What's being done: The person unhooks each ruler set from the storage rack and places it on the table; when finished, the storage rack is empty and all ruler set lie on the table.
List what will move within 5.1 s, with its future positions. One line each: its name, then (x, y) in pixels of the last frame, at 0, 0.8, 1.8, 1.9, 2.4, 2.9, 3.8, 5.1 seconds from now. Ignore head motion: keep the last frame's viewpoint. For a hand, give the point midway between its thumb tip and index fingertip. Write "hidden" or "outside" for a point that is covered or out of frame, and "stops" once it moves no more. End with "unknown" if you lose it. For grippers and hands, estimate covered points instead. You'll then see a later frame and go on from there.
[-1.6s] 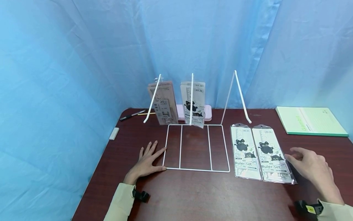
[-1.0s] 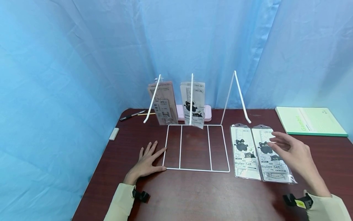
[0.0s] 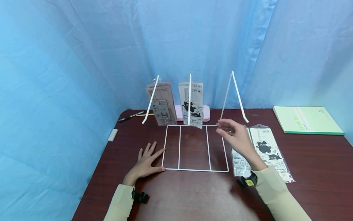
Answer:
white ruler set packet with black cats: (191, 107) (191, 107) (191, 108) (190, 109) (190, 111) (191, 115) (191, 120) (191, 128)
right hand: (220, 125) (207, 119) (201, 116) (201, 116) (201, 117) (202, 119) (203, 125) (203, 133)

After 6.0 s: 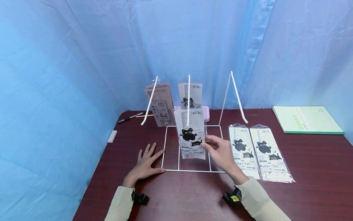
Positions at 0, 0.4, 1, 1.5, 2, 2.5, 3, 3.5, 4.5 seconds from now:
white ruler set packet with black cats: (191, 135) (191, 138) (192, 143) (192, 148) (192, 152) (194, 156) (206, 154) (218, 151) (252, 140)
right hand: (203, 141) (204, 144) (205, 149) (206, 153) (206, 158) (208, 161) (220, 162) (231, 159) (261, 152)

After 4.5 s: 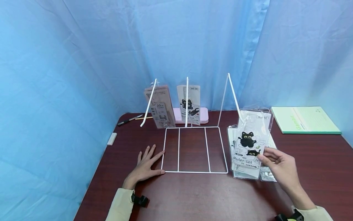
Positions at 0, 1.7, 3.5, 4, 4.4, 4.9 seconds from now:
white ruler set packet with black cats: (250, 140) (298, 143) (304, 164) (301, 163) (299, 163) (297, 162)
right hand: (260, 152) (312, 153) (318, 162) unknown

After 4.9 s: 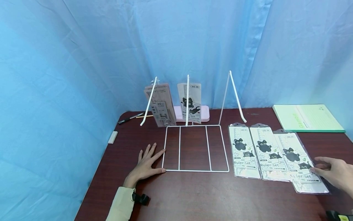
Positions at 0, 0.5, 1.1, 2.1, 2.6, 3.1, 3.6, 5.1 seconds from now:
white ruler set packet with black cats: (190, 104) (190, 104) (190, 104) (190, 104) (190, 104) (189, 104) (189, 107) (189, 116)
right hand: (319, 164) (315, 148) (262, 135) (211, 115) (202, 110) (201, 109) (200, 113) (200, 123)

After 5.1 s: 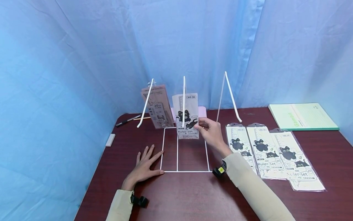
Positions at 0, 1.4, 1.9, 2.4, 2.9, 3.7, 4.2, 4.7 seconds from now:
white ruler set packet with black cats: (186, 117) (187, 127) (187, 131) (187, 135) (187, 141) (189, 148) (188, 150) (195, 151)
right hand: (197, 124) (199, 133) (200, 137) (200, 141) (201, 146) (202, 153) (203, 156) (210, 158)

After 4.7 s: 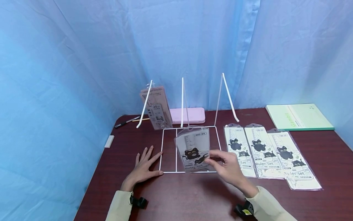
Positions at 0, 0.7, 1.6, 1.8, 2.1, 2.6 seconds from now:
white ruler set packet with black cats: (194, 152) (214, 147) (241, 143) (249, 141) (259, 140) (278, 139)
right hand: (208, 158) (227, 155) (253, 152) (261, 150) (272, 148) (292, 146)

